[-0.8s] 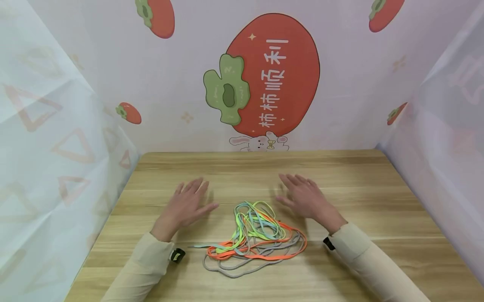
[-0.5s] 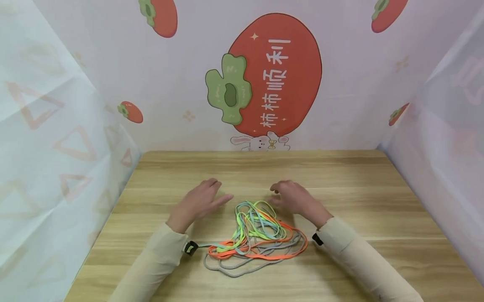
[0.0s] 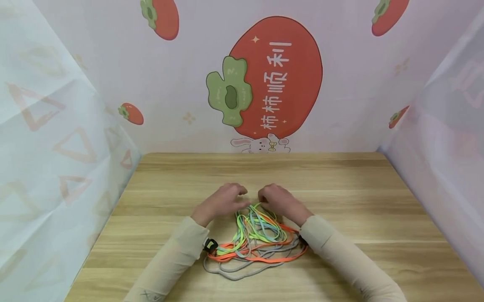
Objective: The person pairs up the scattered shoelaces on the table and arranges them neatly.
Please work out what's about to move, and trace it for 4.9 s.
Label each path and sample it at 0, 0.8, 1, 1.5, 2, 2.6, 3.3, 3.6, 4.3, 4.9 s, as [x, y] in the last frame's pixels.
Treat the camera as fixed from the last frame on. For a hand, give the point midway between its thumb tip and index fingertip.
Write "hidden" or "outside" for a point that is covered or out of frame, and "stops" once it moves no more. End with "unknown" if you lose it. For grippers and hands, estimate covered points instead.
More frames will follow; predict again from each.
neon yellow shoelace: [262, 205] [258, 195] [255, 192] [252, 188] [250, 188] [249, 188] [246, 187] [246, 187] [246, 188] [250, 187]
left hand: [245, 199] [248, 196] [245, 194] [231, 190] [220, 189] [201, 190] [177, 191] [168, 191] [158, 191] [155, 194]
right hand: [258, 206] [252, 196] [253, 195] [260, 193] [265, 194] [275, 193] [294, 190] [303, 191] [324, 193] [340, 188]

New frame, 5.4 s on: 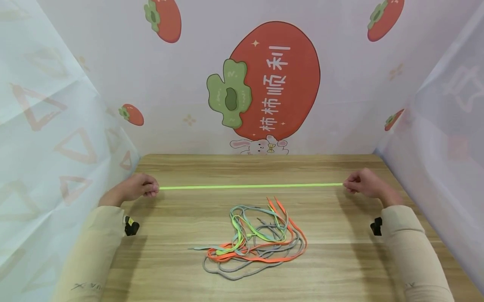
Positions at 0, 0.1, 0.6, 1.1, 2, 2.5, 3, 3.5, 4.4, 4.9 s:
left hand: [152, 191] [153, 191] [157, 186] [163, 187] [162, 184] [159, 183] [166, 177] [200, 188] [235, 219] [240, 217]
right hand: [343, 188] [343, 188] [340, 184] [335, 185] [331, 185] [335, 185] [325, 175] [289, 179] [247, 218] [241, 221]

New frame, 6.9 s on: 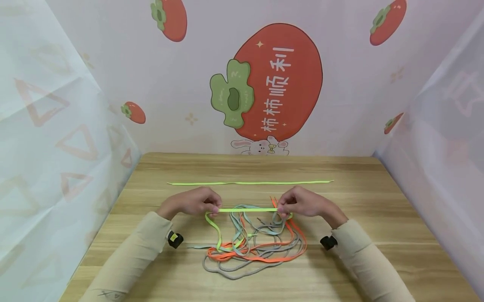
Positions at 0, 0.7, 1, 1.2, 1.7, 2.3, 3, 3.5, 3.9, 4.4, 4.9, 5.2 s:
neon yellow shoelace: [239, 211] [239, 209] [240, 208] [241, 208] [247, 208] [249, 204] [251, 196] [251, 190] stops
left hand: [213, 214] [202, 213] [202, 213] [200, 213] [187, 216] [169, 213] [155, 202] [158, 194] [159, 190] stops
right hand: [277, 213] [299, 210] [306, 209] [312, 208] [327, 205] [337, 200] [339, 196] [337, 190] [335, 187] [333, 187] stops

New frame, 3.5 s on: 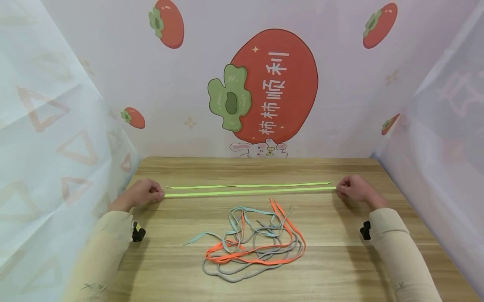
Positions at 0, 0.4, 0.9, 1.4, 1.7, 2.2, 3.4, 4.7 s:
left hand: [158, 198] [159, 194] [163, 192] [164, 192] [161, 192] [157, 190] [230, 204] [246, 207]
right hand: [336, 191] [333, 188] [331, 189] [329, 190] [329, 191] [333, 188] [259, 202] [247, 207]

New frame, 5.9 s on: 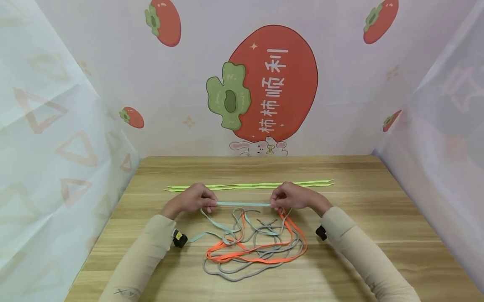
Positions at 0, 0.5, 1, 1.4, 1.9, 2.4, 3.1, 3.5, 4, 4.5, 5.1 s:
light blue shoelace: [244, 204] [246, 202] [248, 200] [247, 199] [248, 199] [250, 197] [251, 193] stops
left hand: [212, 207] [205, 206] [199, 206] [190, 207] [175, 207] [163, 205] [162, 199] [165, 198] [169, 196] stops
right hand: [269, 208] [283, 204] [301, 199] [316, 197] [327, 195] [335, 193] [335, 190] [332, 192] [332, 191] [334, 191] [332, 187]

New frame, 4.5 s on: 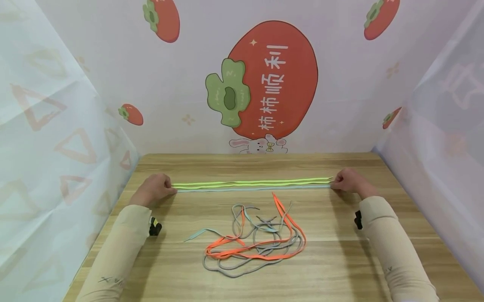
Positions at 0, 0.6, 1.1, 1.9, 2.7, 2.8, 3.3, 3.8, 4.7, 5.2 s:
light blue shoelace: [234, 218] [234, 218] [234, 218] [234, 218] [234, 215] [235, 215] [232, 213] [227, 206] [232, 201] [239, 201]
left hand: [168, 193] [170, 192] [205, 195] [234, 207] [241, 205] [241, 204] [231, 205] [224, 205] [210, 203] [205, 204]
right hand: [334, 188] [331, 184] [298, 185] [252, 204] [239, 205] [240, 205] [248, 206] [261, 206] [295, 202] [309, 200]

